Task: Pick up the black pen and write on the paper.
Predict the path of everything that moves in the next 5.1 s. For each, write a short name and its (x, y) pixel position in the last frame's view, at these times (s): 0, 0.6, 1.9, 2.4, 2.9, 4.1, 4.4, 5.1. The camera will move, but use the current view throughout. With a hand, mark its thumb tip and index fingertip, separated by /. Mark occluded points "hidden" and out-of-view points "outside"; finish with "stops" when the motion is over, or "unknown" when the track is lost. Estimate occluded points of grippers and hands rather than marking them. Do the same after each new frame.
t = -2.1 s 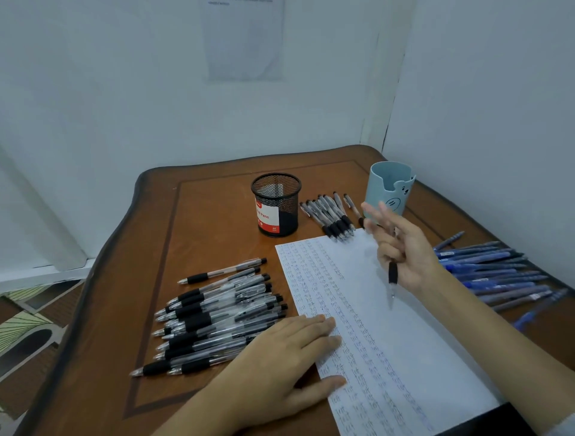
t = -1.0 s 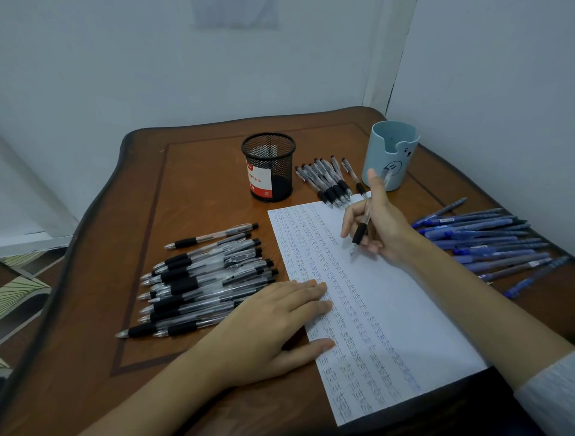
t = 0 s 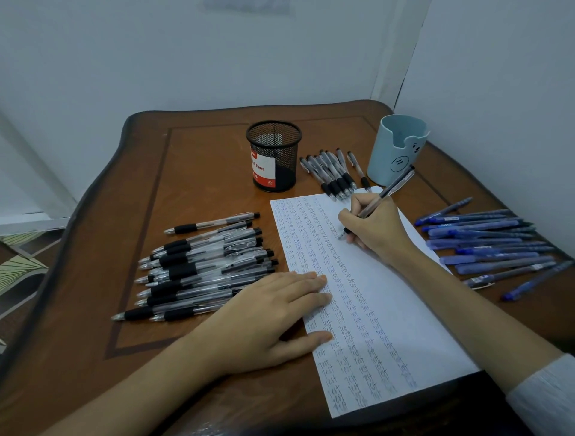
clear pen with black grip: (377, 202) (375, 202) (386, 194) (371, 212) (361, 178) hidden hidden hidden
clear pen with black grip: (212, 224) (212, 224) (212, 224) (212, 224) (212, 224) (211, 221) (230, 193) (395, 231)
right hand: (342, 213)/(354, 222) (342, 215)/(354, 223) (358, 186)/(363, 207) (358, 184)/(346, 186) (353, 175)/(352, 166) (252, 216)/(247, 212) (275, 191)/(271, 183) (402, 176)/(390, 168)

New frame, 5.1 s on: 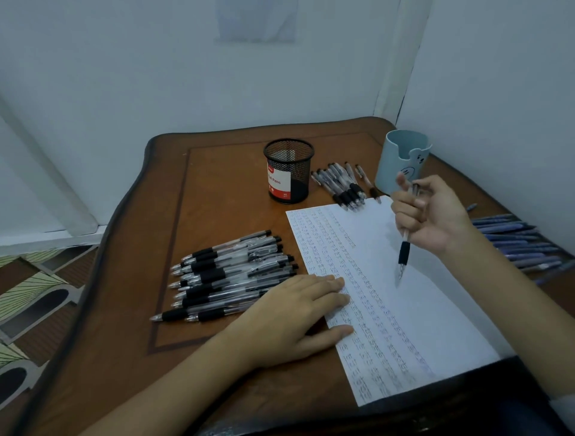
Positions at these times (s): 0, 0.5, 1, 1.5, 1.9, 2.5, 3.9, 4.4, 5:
clear pen with black grip: (408, 232) (393, 216) (394, 210) (394, 214) (393, 214) (396, 214) (378, 221) (383, 208) (343, 178)
left hand: (349, 327)/(345, 297) (339, 306)/(331, 284) (341, 308)/(332, 287) (342, 308)/(332, 286) (342, 308)/(332, 287) (342, 308)/(332, 287) (342, 308)/(332, 286) (339, 309)/(332, 288) (340, 313)/(333, 291)
right hand: (411, 184)/(399, 177) (402, 190)/(370, 207) (354, 205)/(360, 222) (361, 224)/(376, 232) (360, 225)/(376, 233) (362, 225)/(378, 232) (360, 203)/(363, 198) (371, 202)/(365, 199) (334, 176)/(338, 168)

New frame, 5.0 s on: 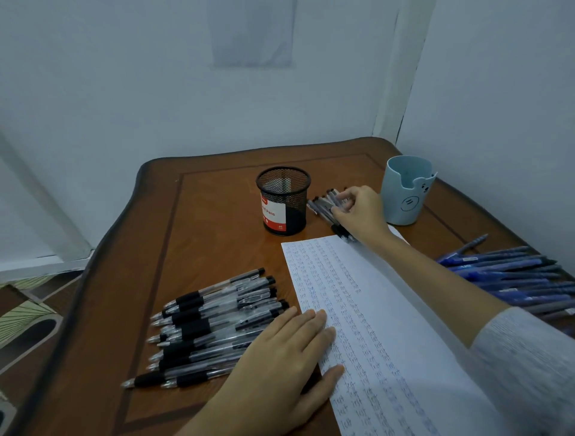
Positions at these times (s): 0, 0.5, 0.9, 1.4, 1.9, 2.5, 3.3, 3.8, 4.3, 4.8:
clear pen with black grip: hidden hidden hidden hidden hidden hidden hidden hidden (242, 259) (309, 211)
large pile of black-grip pens: (214, 328) (214, 328) (214, 328) (214, 328) (224, 324) (227, 296) (229, 269) (227, 274) stops
small pile of black-grip pens: (329, 211) (335, 211) (334, 211) (339, 217) stops
left hand: (341, 375)/(333, 343) (341, 372)/(333, 339) (339, 370)/(332, 337) (338, 368)/(328, 315) (250, 379)/(209, 274) (250, 335)/(226, 258) (246, 298)/(237, 237) (306, 337)/(310, 304) (311, 349)/(315, 311) (311, 352)/(318, 312)
right hand: (333, 204)/(337, 195) (323, 226)/(337, 189) (323, 227)/(340, 192) (355, 272)/(352, 246) (354, 288)/(348, 263) (353, 286)/(346, 259) (354, 286)/(346, 264) (344, 265)/(335, 254) (281, 258)/(276, 249) (354, 216)/(348, 211)

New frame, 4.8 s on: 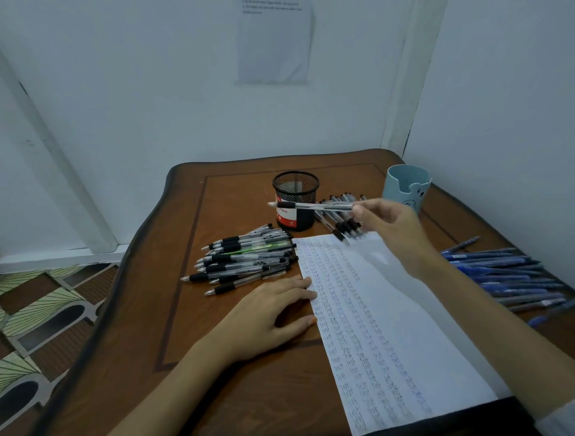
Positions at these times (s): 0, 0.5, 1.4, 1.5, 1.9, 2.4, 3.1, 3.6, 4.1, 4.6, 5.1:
clear pen with black grip: (316, 207) (417, 268) (388, 240) (388, 243) (390, 245) (391, 246) (392, 245) (394, 245) (396, 249) (375, 259) (369, 248)
right hand: (354, 211)/(349, 207) (416, 227)/(408, 219) (368, 226)/(363, 251) (352, 240)/(357, 259) (362, 255)/(371, 264) (361, 256)/(372, 265) (364, 256)/(377, 264) (363, 255)/(378, 265) (375, 229)/(375, 249) (355, 247)/(352, 241) (366, 245)/(362, 225)

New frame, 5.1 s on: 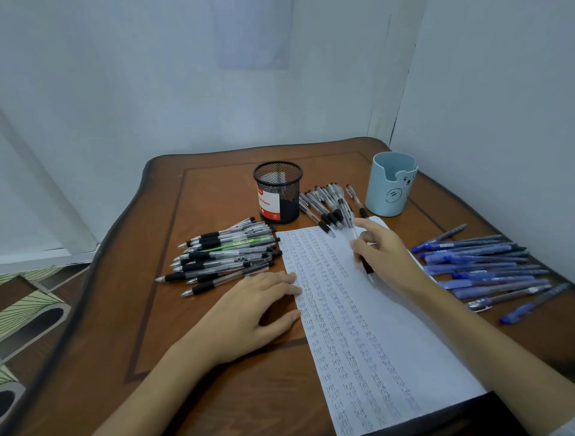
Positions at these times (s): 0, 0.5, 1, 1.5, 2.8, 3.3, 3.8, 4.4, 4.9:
clear pen with black grip: (356, 240) (338, 195) hidden hidden hidden hidden hidden hidden hidden
clear pen with black grip: hidden hidden hidden (242, 235) (383, 235) (379, 237) (378, 240) (387, 237) (380, 241)
right hand: (352, 237)/(348, 216) (332, 197)/(336, 185) (286, 221)/(284, 214) (278, 228)/(276, 225) (366, 217)/(355, 236) (342, 238)/(364, 257) (347, 250)/(361, 260) (356, 247)/(370, 256) (350, 251)/(367, 261)

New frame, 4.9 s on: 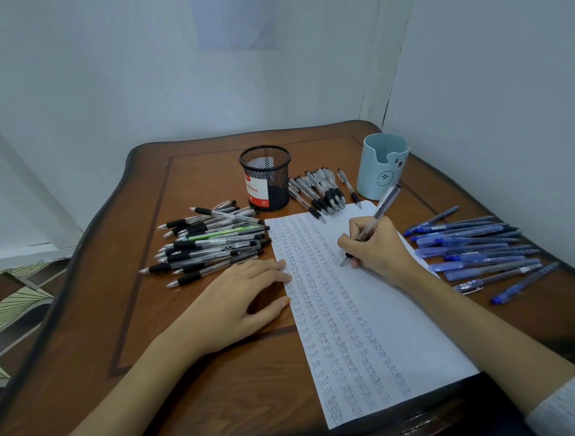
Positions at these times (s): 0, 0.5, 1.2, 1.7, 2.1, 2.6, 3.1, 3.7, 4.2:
clear pen with black grip: (371, 225) (373, 223) (365, 227) (358, 215) (333, 178) hidden hidden hidden hidden
clear pen with black grip: (227, 216) (227, 216) (227, 216) (227, 216) (227, 216) (227, 216) (231, 215) (374, 224) (371, 221)
right hand: (340, 236)/(357, 246) (341, 234)/(355, 244) (344, 215)/(341, 219) (352, 203)/(344, 192) (330, 169)/(330, 163) (288, 198)/(284, 199) (263, 211)/(262, 209) (363, 171)/(362, 186) (375, 198)/(341, 220)

